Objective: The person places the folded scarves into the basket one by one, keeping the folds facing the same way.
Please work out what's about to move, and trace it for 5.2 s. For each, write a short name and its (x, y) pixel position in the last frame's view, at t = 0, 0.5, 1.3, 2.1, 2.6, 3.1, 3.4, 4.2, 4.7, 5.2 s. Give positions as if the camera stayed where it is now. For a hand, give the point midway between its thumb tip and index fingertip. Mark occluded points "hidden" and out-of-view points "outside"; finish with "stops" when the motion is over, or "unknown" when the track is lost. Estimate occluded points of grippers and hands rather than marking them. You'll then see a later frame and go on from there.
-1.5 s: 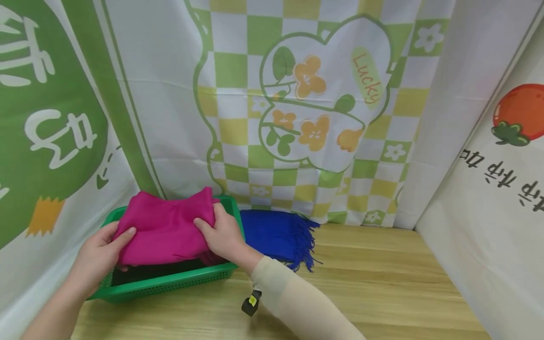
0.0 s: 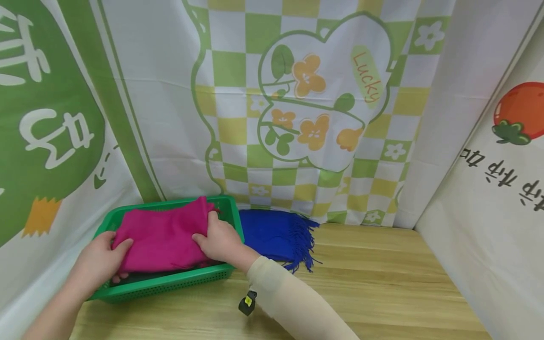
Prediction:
left hand: (124, 233) (119, 238) (122, 251) (139, 245) (167, 231) (188, 222) (199, 219) (230, 215) (248, 215) (262, 216)
right hand: (196, 227) (202, 223) (206, 223) (210, 225) (223, 224) (240, 223) (249, 223) (274, 223) (288, 222) (294, 221)

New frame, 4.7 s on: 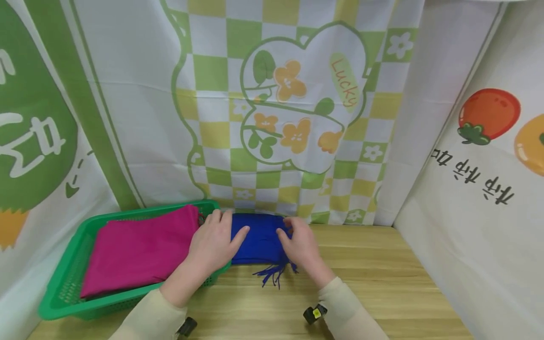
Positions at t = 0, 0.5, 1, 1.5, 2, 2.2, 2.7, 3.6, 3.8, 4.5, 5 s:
folded blue fringed scarf: (258, 239) (258, 239) (258, 239) (275, 239) (273, 238) (271, 238) (266, 235) (266, 237) (267, 238) (273, 242) (275, 243)
left hand: (232, 218) (247, 219) (251, 224) (253, 227) (251, 228) (249, 229) (247, 233) (246, 234) (246, 235) (244, 239) (244, 239)
right hand: (273, 224) (279, 223) (281, 226) (279, 226) (277, 227) (275, 231) (271, 238) (270, 244) (275, 244) (287, 246) (292, 246)

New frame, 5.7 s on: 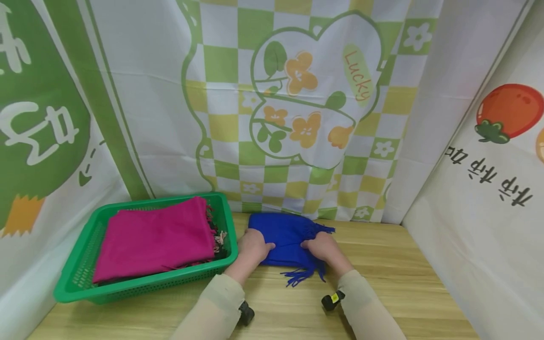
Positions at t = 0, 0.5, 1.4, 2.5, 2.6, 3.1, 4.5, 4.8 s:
folded blue fringed scarf: (285, 240) (284, 240) (283, 239) (286, 239) (287, 238) (288, 237) (290, 230) (290, 229)
left hand: (257, 237) (257, 242) (250, 229) (256, 223) (256, 222) (258, 220) (260, 214) (260, 213)
right hand: (301, 241) (300, 242) (299, 236) (301, 228) (301, 228) (302, 226) (306, 218) (307, 216)

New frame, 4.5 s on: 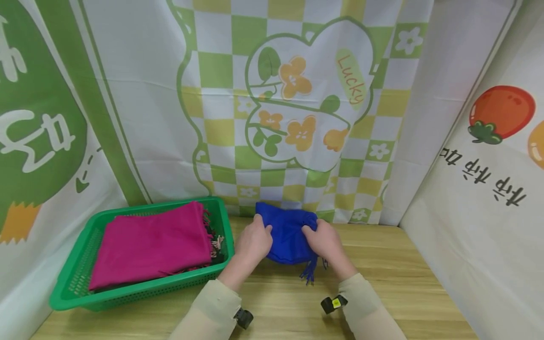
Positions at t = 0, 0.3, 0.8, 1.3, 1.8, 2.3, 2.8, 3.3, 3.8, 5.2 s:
folded blue fringed scarf: (287, 233) (287, 232) (288, 231) (287, 229) (284, 227) (277, 229) (270, 230) (261, 229) (249, 227) (214, 226)
left hand: (257, 218) (257, 216) (258, 215) (257, 213) (251, 213) (246, 219) (238, 223) (228, 223) (215, 224) (179, 227)
right hand: (303, 221) (304, 219) (305, 217) (304, 216) (302, 216) (296, 217) (289, 217) (278, 221) (270, 222) (237, 218)

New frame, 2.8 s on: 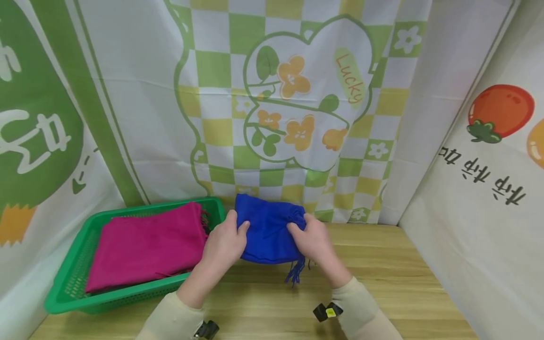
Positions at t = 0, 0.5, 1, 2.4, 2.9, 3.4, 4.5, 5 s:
folded blue fringed scarf: (269, 230) (260, 229) (248, 228) (212, 226) (197, 224) (177, 226) (152, 232) (147, 235)
left hand: (236, 224) (226, 224) (214, 225) (177, 228) (161, 226) (141, 229) (112, 235) (105, 237)
right hand: (288, 217) (277, 221) (268, 222) (236, 218) (222, 215) (203, 216) (182, 222) (175, 223)

